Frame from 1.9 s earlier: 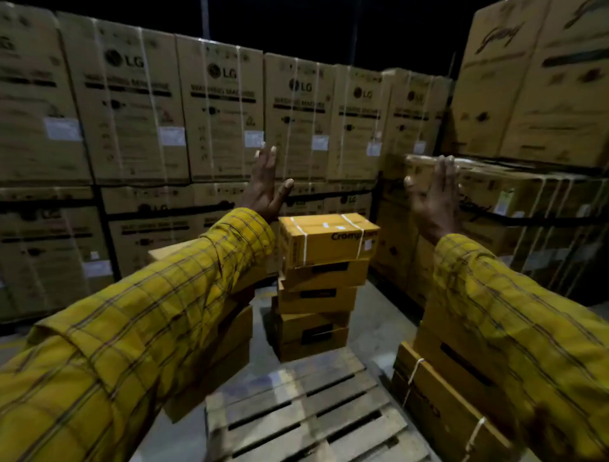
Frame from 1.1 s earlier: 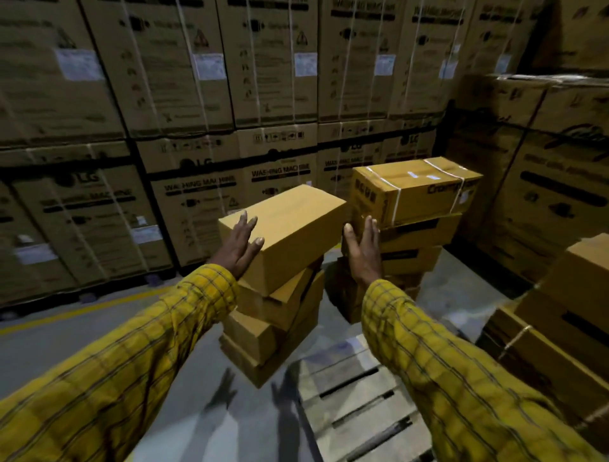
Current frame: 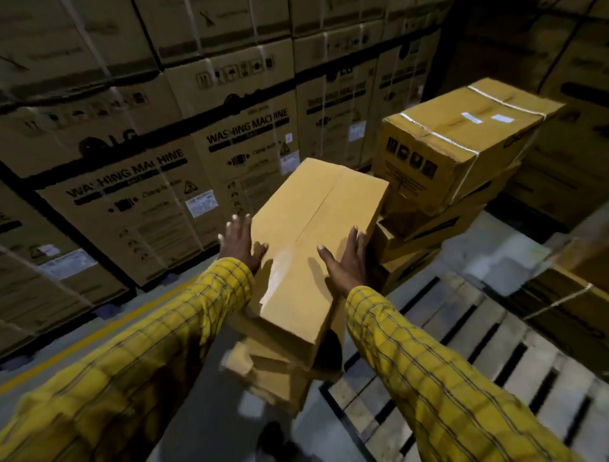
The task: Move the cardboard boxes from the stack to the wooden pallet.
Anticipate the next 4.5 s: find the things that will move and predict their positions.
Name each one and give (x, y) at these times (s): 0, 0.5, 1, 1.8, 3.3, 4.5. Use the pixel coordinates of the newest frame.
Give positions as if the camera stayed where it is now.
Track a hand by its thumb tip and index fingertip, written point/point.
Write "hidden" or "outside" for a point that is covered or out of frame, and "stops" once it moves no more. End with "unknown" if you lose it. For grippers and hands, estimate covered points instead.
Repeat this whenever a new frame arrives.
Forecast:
plain brown cardboard box: (306, 243) (306, 244) (344, 268) (497, 350) (451, 313) (459, 304)
left hand: (265, 245)/(247, 217) (276, 233)/(252, 219) (324, 257)/(283, 238) (498, 342)/(443, 310) (401, 334)/(418, 308) (419, 329)/(430, 297)
right hand: (318, 247)/(357, 227) (314, 247)/(362, 231) (368, 280)/(419, 255) (527, 364)/(587, 352) (436, 367)/(456, 339) (426, 326)/(450, 299)

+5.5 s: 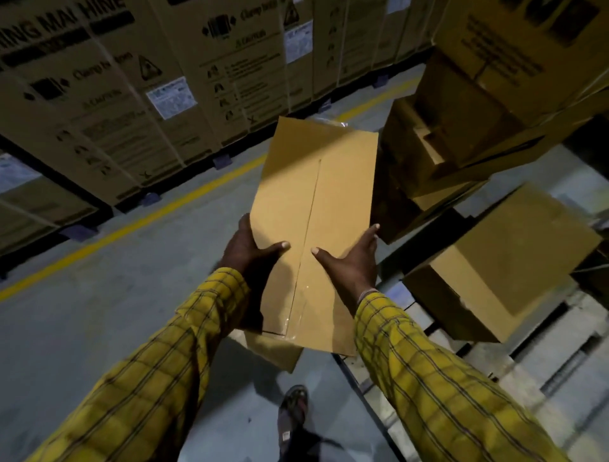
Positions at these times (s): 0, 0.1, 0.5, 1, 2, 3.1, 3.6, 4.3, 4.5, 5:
plain brown cardboard box: (310, 233) (312, 234) (363, 269) (581, 369) outside (566, 321) (569, 322) (553, 328) (553, 327) (546, 323)
left hand: (289, 243)/(257, 216) (292, 244)/(261, 220) (359, 289)/(314, 243) outside/(590, 343) outside (529, 331)/(548, 306) (550, 343)/(544, 312) (558, 354)/(527, 309) (559, 359)/(547, 319) (522, 333)/(529, 299)
right hand: (314, 249)/(376, 224) (318, 248)/(372, 225) (387, 301)/(438, 270) outside outside (583, 366)/outside (577, 367)/outside (573, 385)/outside (570, 386)/outside (566, 374)/outside

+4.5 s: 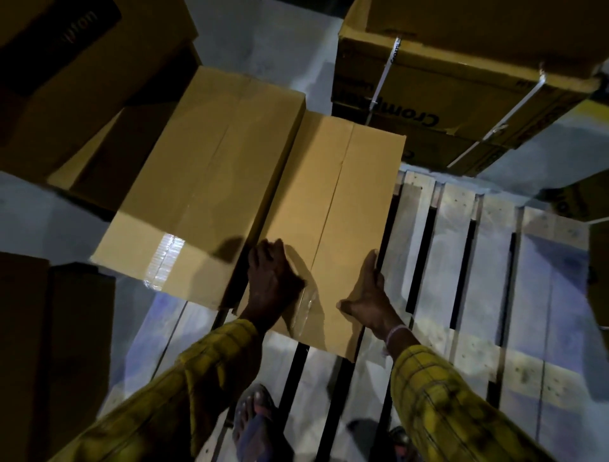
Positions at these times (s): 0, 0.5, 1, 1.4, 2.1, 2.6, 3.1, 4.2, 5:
plain brown cardboard box: (23, 348) (23, 348) (23, 348) (23, 348) (23, 348) (23, 348) (23, 348) outside hidden
left hand: (307, 280)/(277, 239) (251, 278)/(240, 229) (208, 242)/(189, 206) (207, 254)/(169, 197) (204, 302)/(196, 255) (10, 444)/outside outside outside unknown
right hand: (338, 302)/(377, 249) (333, 287)/(373, 240) (281, 300)/(325, 241) (284, 297)/(324, 236) (243, 302)/(284, 220) (100, 388)/(171, 251) outside outside unknown

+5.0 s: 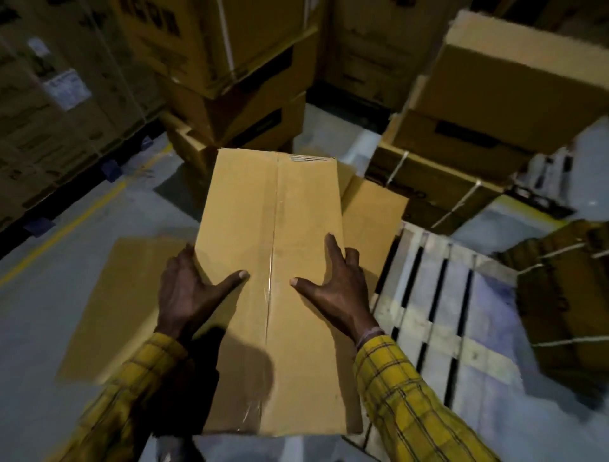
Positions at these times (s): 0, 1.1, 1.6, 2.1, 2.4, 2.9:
plain brown cardboard box: (274, 286) (456, 258) (427, 269) (426, 264) (426, 263) (428, 259)
left hand: (242, 274)/(206, 252) (441, 240)/(416, 215) (413, 260)/(395, 235) (393, 310)/(393, 268) (381, 318)/(390, 273) (381, 314)/(390, 271)
right hand: (293, 278)/(334, 232) (481, 255)/(514, 238) (445, 266)/(473, 253) (427, 303)/(453, 277) (427, 338)/(446, 293) (427, 332)/(445, 289)

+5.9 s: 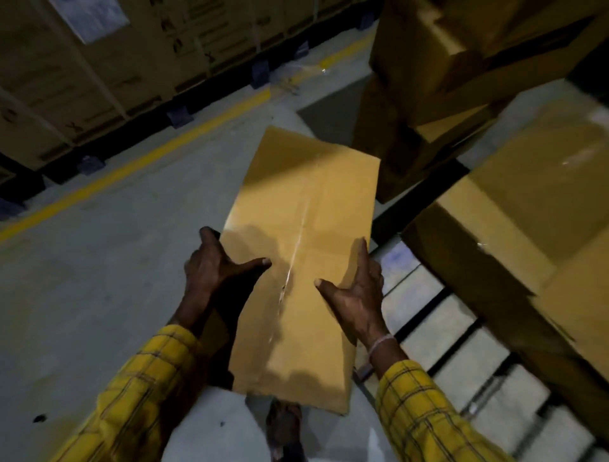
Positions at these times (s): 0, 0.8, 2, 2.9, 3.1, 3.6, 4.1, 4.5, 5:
plain brown cardboard box: (300, 267) outside outside outside outside outside outside outside outside
left hand: (277, 259)/(225, 240) outside/(589, 225) unknown
right hand: (317, 279)/(365, 239) outside unknown

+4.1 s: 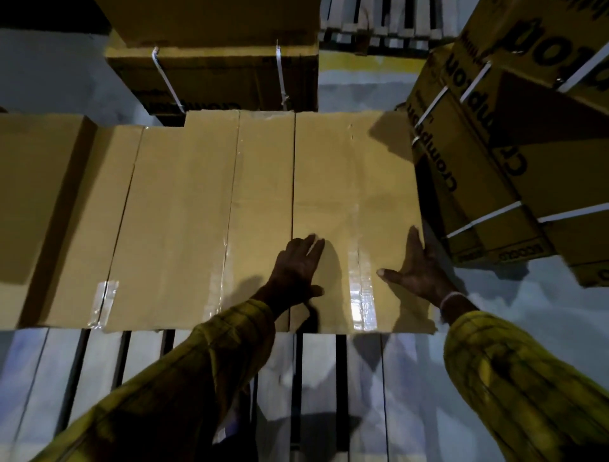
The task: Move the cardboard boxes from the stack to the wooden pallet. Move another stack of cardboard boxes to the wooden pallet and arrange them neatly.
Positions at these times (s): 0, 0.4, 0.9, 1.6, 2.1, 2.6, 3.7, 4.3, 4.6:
left hand: (322, 294)/(317, 240) (321, 334)/(324, 259) (312, 335)/(322, 258) (291, 429)/(277, 338) outside unknown
right hand: (376, 272)/(416, 227) (373, 290)/(417, 240) (359, 332)/(394, 259) outside/(377, 361) outside unknown

